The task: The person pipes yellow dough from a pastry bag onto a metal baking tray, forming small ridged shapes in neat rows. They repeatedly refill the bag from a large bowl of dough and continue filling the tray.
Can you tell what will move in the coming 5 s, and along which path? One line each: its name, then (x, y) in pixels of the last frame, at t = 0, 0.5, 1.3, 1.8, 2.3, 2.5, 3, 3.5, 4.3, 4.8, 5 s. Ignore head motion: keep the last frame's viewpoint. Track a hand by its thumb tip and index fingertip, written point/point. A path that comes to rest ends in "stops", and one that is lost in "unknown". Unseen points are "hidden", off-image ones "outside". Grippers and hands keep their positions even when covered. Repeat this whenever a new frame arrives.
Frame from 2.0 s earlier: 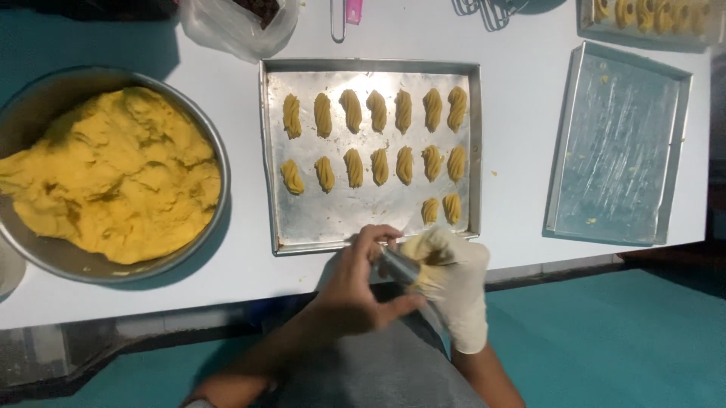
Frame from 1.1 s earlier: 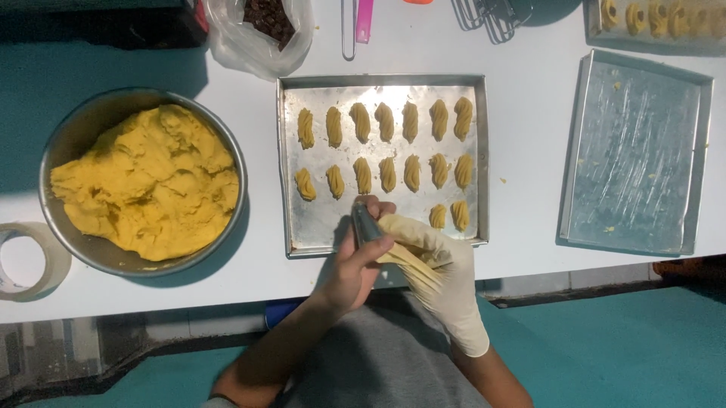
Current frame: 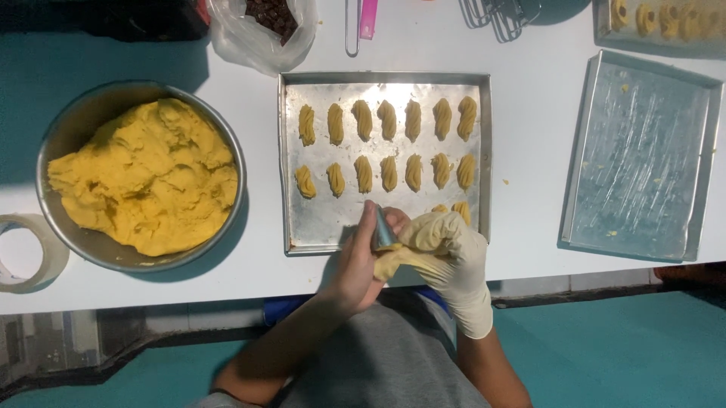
metal piping nozzle: (382, 228) (380, 224) (381, 223) (384, 215) (387, 221) (389, 221) (382, 217) (361, 219) (280, 225) (314, 233) (327, 239)
left hand: (365, 208)/(389, 225) (365, 203)/(387, 216) (359, 202)/(386, 216) (361, 197)/(391, 213) (369, 198)/(395, 212) (369, 201)/(396, 213) (360, 198)/(388, 207) (343, 197)/(375, 210) (309, 213)/(286, 213) (328, 215)/(315, 226) (341, 222)/(327, 232)
right hand: (419, 243)/(434, 230) (403, 255)/(427, 227) (386, 252)/(418, 223) (391, 243)/(419, 224) (383, 239)/(412, 221) (401, 235)/(417, 217) (371, 244)/(396, 217) (365, 255)/(405, 222) (451, 249)/(447, 228) (435, 229)/(443, 223) (443, 222)/(452, 217)

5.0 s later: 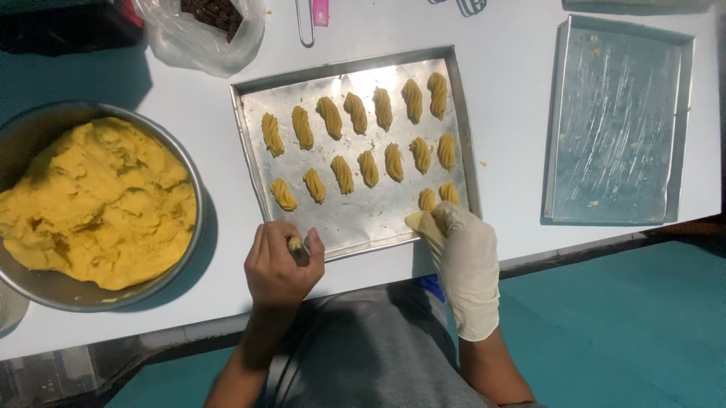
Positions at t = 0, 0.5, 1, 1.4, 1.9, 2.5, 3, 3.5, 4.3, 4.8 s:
metal piping nozzle: (298, 250) (288, 244) (289, 246) (291, 245) (285, 272) (289, 262) (342, 229) (346, 225) (361, 233) (381, 236)
left hand: (312, 230)/(297, 243) (293, 225)/(286, 237) (298, 227)/(288, 238) (301, 226)/(291, 236) (306, 260)/(301, 263) (285, 252)/(295, 251) (330, 204)/(362, 206) (333, 204)/(360, 204) (337, 243)/(369, 227) (108, 232)/(47, 201)
right hand: (419, 216)/(427, 209) (417, 234)/(426, 227) (419, 209)/(426, 194) (419, 214)/(424, 189) (452, 247)/(463, 227) (431, 231)/(430, 227) (351, 251)/(349, 225) (347, 255)/(354, 223) (355, 250)/(373, 198) (356, 231)/(365, 207)

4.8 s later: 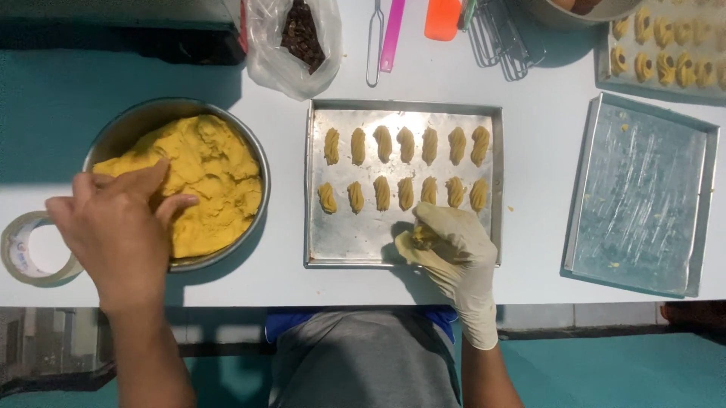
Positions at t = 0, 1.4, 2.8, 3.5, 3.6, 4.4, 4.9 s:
metal piping nozzle: (424, 236) (411, 239) (414, 247) (418, 258) stops
small lump of yellow dough: hidden (411, 236) (416, 246) (419, 258) (418, 254) (409, 260) (416, 261)
left hand: (191, 196)/(155, 161) (403, 249)/(413, 239) (412, 249)/(403, 222) (414, 262)/(382, 213) (411, 255)/(384, 215) (413, 271)/(393, 225) (412, 266)/(383, 228)
right hand: (399, 231)/(417, 205) (395, 243)/(414, 216) (427, 249)/(441, 217) (425, 256)/(432, 228) (424, 256)/(430, 228) (405, 267)/(410, 241) (413, 258)/(416, 232)

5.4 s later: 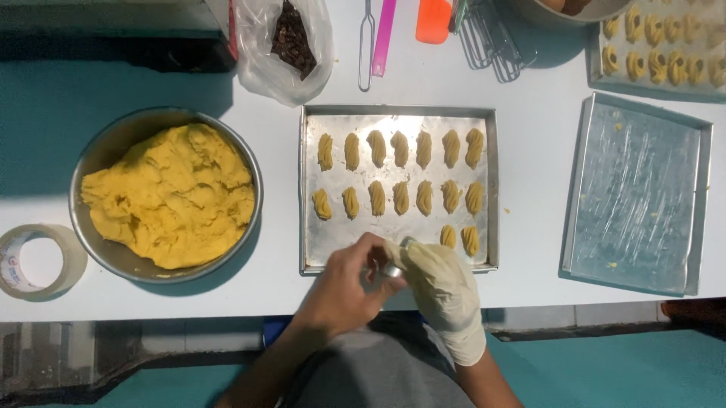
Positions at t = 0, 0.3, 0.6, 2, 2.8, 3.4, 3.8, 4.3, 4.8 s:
metal piping nozzle: (394, 264) (371, 233) (379, 234) (388, 232) (408, 236) (413, 241) (411, 242) (432, 230) (432, 229)
small lump of yellow dough: (397, 254) (389, 252) (378, 251) hidden hidden hidden hidden hidden hidden
left hand: (404, 282)/(393, 258) (378, 239)/(388, 240) (367, 233)/(399, 237) (388, 224)/(411, 234) (409, 229)/(432, 244) (414, 233)/(436, 248) (412, 234)/(432, 248) (436, 222)/(451, 230) (430, 222)/(449, 232)
right hand: (407, 253)/(411, 270) (416, 279)/(393, 243) (385, 270)/(405, 236) (386, 263)/(404, 243) (411, 265)/(429, 248) (422, 268)/(439, 243) (405, 274)/(428, 254) (433, 245)/(443, 247) (435, 245)/(450, 244)

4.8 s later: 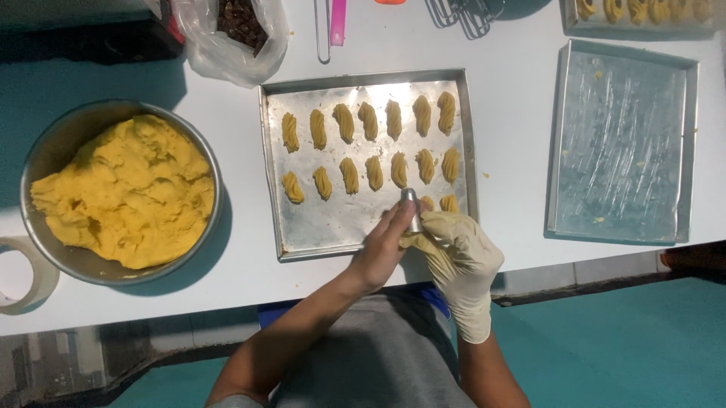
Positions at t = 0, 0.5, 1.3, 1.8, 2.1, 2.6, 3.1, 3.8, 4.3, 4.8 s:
metal piping nozzle: (411, 211) (417, 219) (418, 221) (410, 215) (410, 216) (408, 216) (401, 219) (427, 237) (411, 232) (411, 238)
left hand: (407, 204)/(430, 211) (419, 211)/(439, 225) (416, 214)/(439, 224) (412, 210)/(431, 218) (416, 203)/(430, 208) (411, 200)/(428, 204) (407, 203)/(425, 202) (412, 282)/(406, 252) (352, 262)/(345, 253) (352, 259)/(343, 257)
right hand: (414, 227)/(428, 225) (415, 243)/(436, 232) (431, 249)/(445, 227) (421, 242)/(436, 224) (418, 246)/(435, 219) (417, 239)/(438, 216) (409, 220)/(416, 227) (402, 227)/(427, 224) (418, 228)/(421, 226) (409, 244)/(410, 237)

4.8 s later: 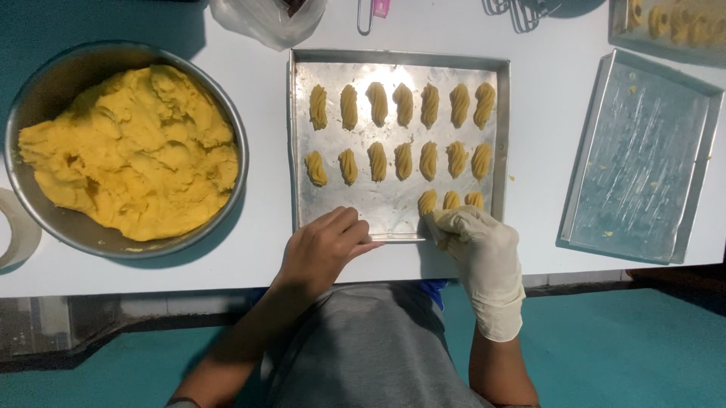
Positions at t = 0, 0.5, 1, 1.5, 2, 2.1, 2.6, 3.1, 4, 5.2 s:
metal piping nozzle: (436, 229) (434, 229) (437, 230) (447, 238) (391, 247) (385, 242) (384, 237) (368, 217) (376, 216) (325, 209)
left hand: (375, 244)/(366, 241) (377, 247)/(367, 248) (377, 245)/(368, 248) (378, 248)/(367, 244) (418, 280)/(404, 238) (409, 264)/(395, 234) (402, 258)/(393, 230) (367, 224)/(390, 219) (372, 206)/(394, 205) (326, 204)/(340, 199)
right hand: (432, 234)/(436, 228) (424, 232)/(433, 219) (424, 218)/(440, 214) (458, 236)/(452, 233) (381, 252)/(409, 247) (379, 244)/(402, 241) (388, 254)/(397, 229) (386, 261)/(410, 226) (385, 243)/(407, 216) (392, 253)/(411, 218)

